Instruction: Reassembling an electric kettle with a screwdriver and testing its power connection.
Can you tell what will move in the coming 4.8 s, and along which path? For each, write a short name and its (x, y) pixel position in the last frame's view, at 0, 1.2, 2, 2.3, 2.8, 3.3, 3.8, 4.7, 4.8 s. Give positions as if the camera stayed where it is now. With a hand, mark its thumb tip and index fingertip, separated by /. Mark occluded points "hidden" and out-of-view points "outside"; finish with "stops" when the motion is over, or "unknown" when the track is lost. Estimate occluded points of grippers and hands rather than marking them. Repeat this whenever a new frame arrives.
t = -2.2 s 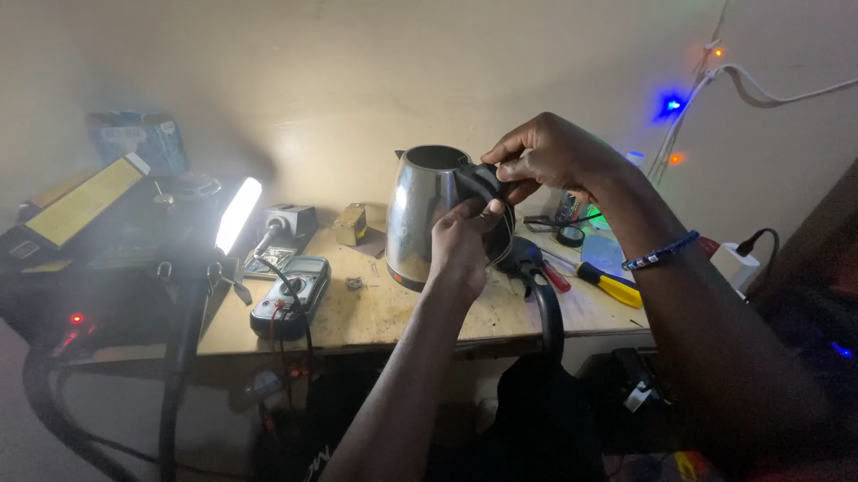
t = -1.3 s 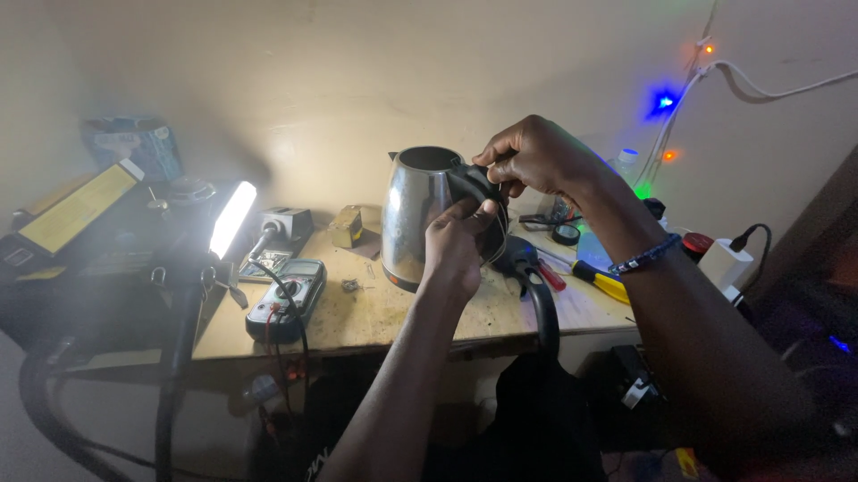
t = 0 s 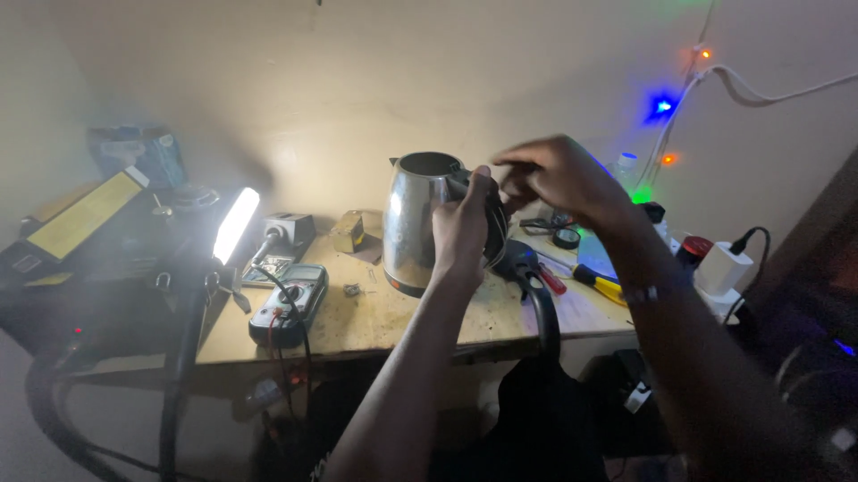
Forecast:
black kettle handle cover with hinged lid: (535, 291) (611, 246) (505, 181) (509, 180) (500, 181) (503, 178) (501, 176) (499, 175) (494, 170)
left hand: (484, 175)/(494, 200) (483, 172)/(489, 191) (488, 164)/(500, 199) (486, 164)/(476, 185) (488, 172)/(493, 211) (487, 161)/(482, 184) (484, 178)/(474, 197) (482, 174)/(497, 205) (484, 170)/(496, 203)
right hand: (513, 187)/(480, 174) (598, 232)/(604, 209) (495, 170)/(453, 135) (493, 170)/(451, 138) (497, 187)/(438, 134) (496, 177)/(444, 127) (495, 172)/(441, 123) (471, 163)/(453, 110) (464, 157)/(452, 101)

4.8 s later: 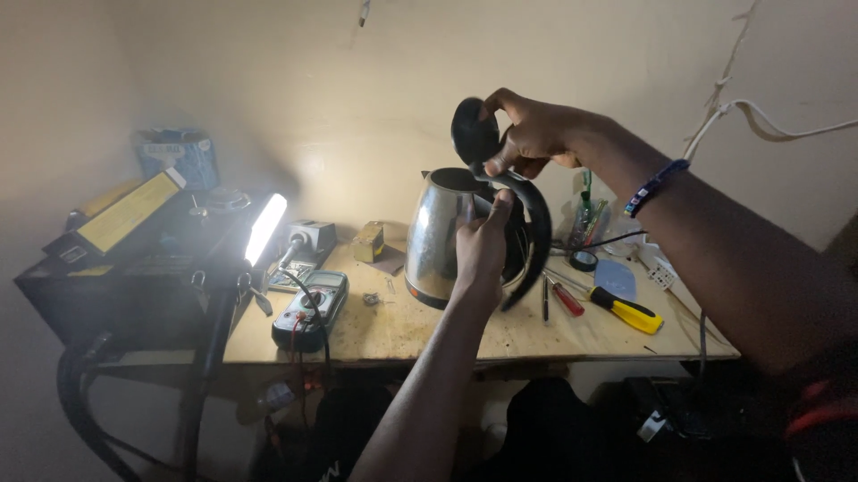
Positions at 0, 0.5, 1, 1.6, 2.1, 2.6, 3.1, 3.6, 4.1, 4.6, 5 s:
black kettle handle cover with hinged lid: (520, 187) (519, 192) (509, 192) (505, 198) (498, 195) (500, 192) (506, 199) stops
left hand: (511, 186)/(520, 219) (514, 182)/(525, 219) (513, 188)/(486, 188) (527, 206)/(520, 226) (546, 215)/(533, 235) (546, 216)/(531, 231) (498, 170)/(465, 134) (483, 182)/(475, 153) (494, 185)/(484, 146) (488, 151)/(426, 119) (465, 160)/(455, 164)
right hand: (491, 173)/(481, 120) (487, 179)/(484, 124) (493, 187)/(485, 130) (488, 196)/(489, 139) (496, 193)/(502, 138) (501, 195)/(509, 127) (505, 194)/(526, 148) (514, 200)/(507, 197) (498, 227)/(510, 224) (501, 231)/(509, 226) (501, 234)/(511, 229)

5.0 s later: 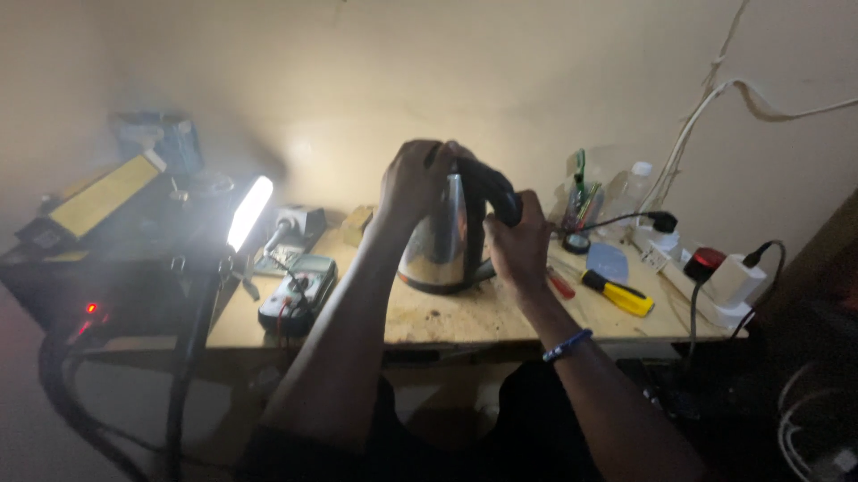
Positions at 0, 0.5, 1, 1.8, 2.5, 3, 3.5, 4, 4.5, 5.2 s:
stainless steel electric kettle: (442, 225) (441, 224) (456, 199) (468, 198) (469, 206) (469, 204) (468, 204) (467, 205) (461, 202) (446, 202)
black kettle handle cover with hinged lid: (495, 187) (495, 185) (504, 142) (474, 133) (463, 142) (464, 142) (463, 141) (461, 143) (459, 142) (452, 138)
left hand: (457, 143)/(448, 147) (442, 147)/(427, 126) (420, 220)/(408, 192) (492, 193)/(470, 169) (490, 189)/(477, 192) (492, 188)/(474, 191) (492, 188)/(475, 190) (491, 185)/(472, 194) (476, 176)/(473, 176) (472, 170)/(467, 170)
right hand: (494, 219)/(505, 214) (493, 216)/(504, 212) (483, 166)/(504, 173) (468, 122)/(466, 135) (604, 239)/(601, 234) (574, 268)/(568, 261) (573, 269)/(563, 263) (509, 260)/(512, 254) (516, 208)/(514, 200) (472, 188)/(471, 186)

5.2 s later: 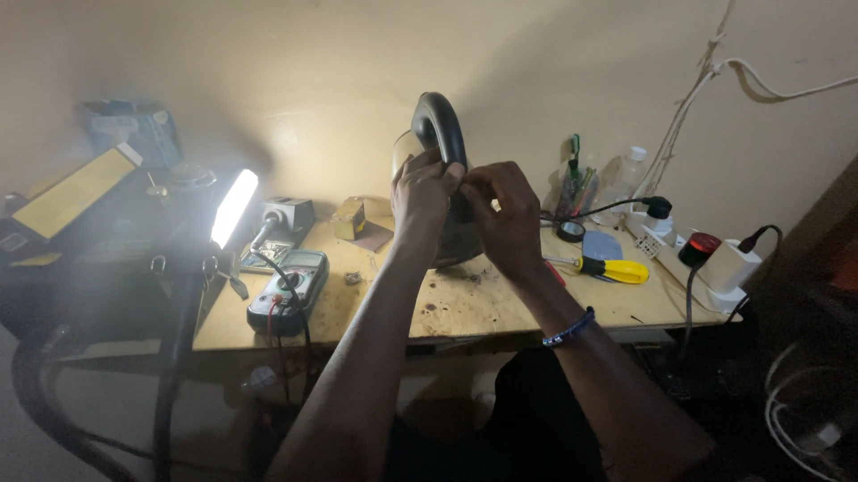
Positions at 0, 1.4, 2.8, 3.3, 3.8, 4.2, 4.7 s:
stainless steel electric kettle: (440, 195) (454, 192) stops
black kettle handle cover with hinged lid: (444, 129) (456, 130) (469, 139) stops
yellow and black screwdriver: (606, 269) (600, 263) (575, 124) (570, 88) (553, 104) (549, 104) (558, 99)
left hand: (466, 162)/(460, 162) (489, 201)/(471, 177) (480, 229)/(478, 190) (483, 228)/(481, 190) (484, 231)/(481, 192) (483, 227)/(479, 190) (479, 221)/(482, 187)
right hand: (467, 181)/(465, 179) (604, 272)/(595, 256) (545, 104)/(580, 83) (535, 92)/(566, 49) (524, 126)/(548, 36) (535, 135)/(544, 42) (533, 85)/(550, 36)

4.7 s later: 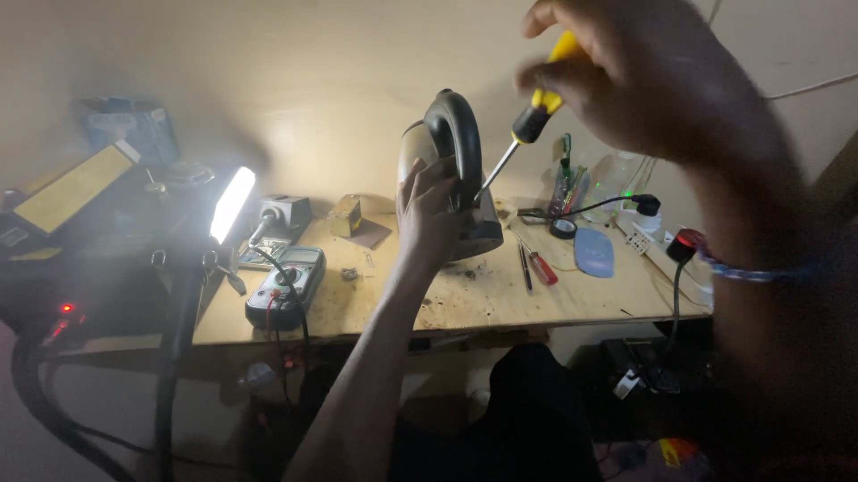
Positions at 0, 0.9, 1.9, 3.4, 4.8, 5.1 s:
stainless steel electric kettle: (449, 187) (450, 188) (447, 189) (416, 175) (425, 186) (426, 186)
black kettle handle cover with hinged lid: (463, 134) (462, 134) (462, 136) (430, 143) (454, 168) (458, 168)
yellow and black screwdriver: (544, 98) (553, 91) (545, 102) (529, 251) (498, 331) (516, 326)
left hand: (472, 217)/(475, 184) (475, 215)/(472, 185) (473, 215)/(468, 178) (448, 218)/(443, 200) (439, 252)/(446, 229) (437, 251)/(448, 228)
right hand: (522, 84)/(538, 37) (527, 99)/(558, 22) (515, 108)/(549, 50) (528, 260)/(534, 235) (514, 321)/(498, 324) (512, 319)/(510, 321)

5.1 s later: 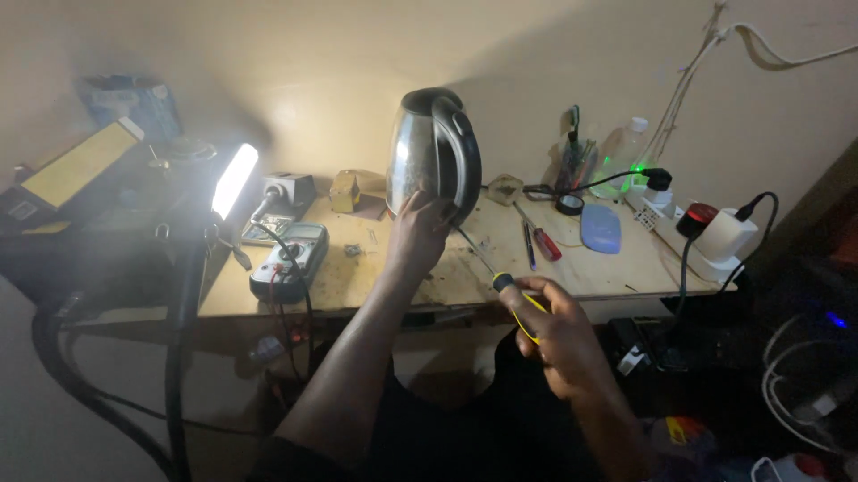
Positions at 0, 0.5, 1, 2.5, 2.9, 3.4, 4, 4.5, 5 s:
stainless steel electric kettle: (428, 157) (427, 155) (426, 153) (429, 162) (405, 158) (404, 159) (409, 151) (424, 157) (426, 156)
black kettle handle cover with hinged lid: (460, 138) (461, 136) (461, 133) (468, 142) (463, 131) (462, 129) (404, 102) (415, 106) (434, 108)
yellow and black screwdriver: (516, 296) (515, 295) (512, 292) (518, 288) (512, 285) (555, 272) (570, 270) (625, 233) (574, 208)
left hand: (439, 224)/(450, 200) (442, 223)/(450, 200) (443, 225)/(451, 202) (474, 237)/(468, 229) (464, 235)/(471, 222) (474, 219)/(455, 182) (437, 152)/(422, 141) (434, 162)/(427, 137) (455, 171)/(444, 142)
right hand: (513, 289)/(511, 291) (503, 304)/(512, 274) (513, 282)/(510, 281) (506, 292)/(518, 269) (499, 288)/(500, 297) (539, 288)/(540, 280) (557, 279)/(577, 254) (605, 231)/(671, 205) (549, 203)/(595, 177)

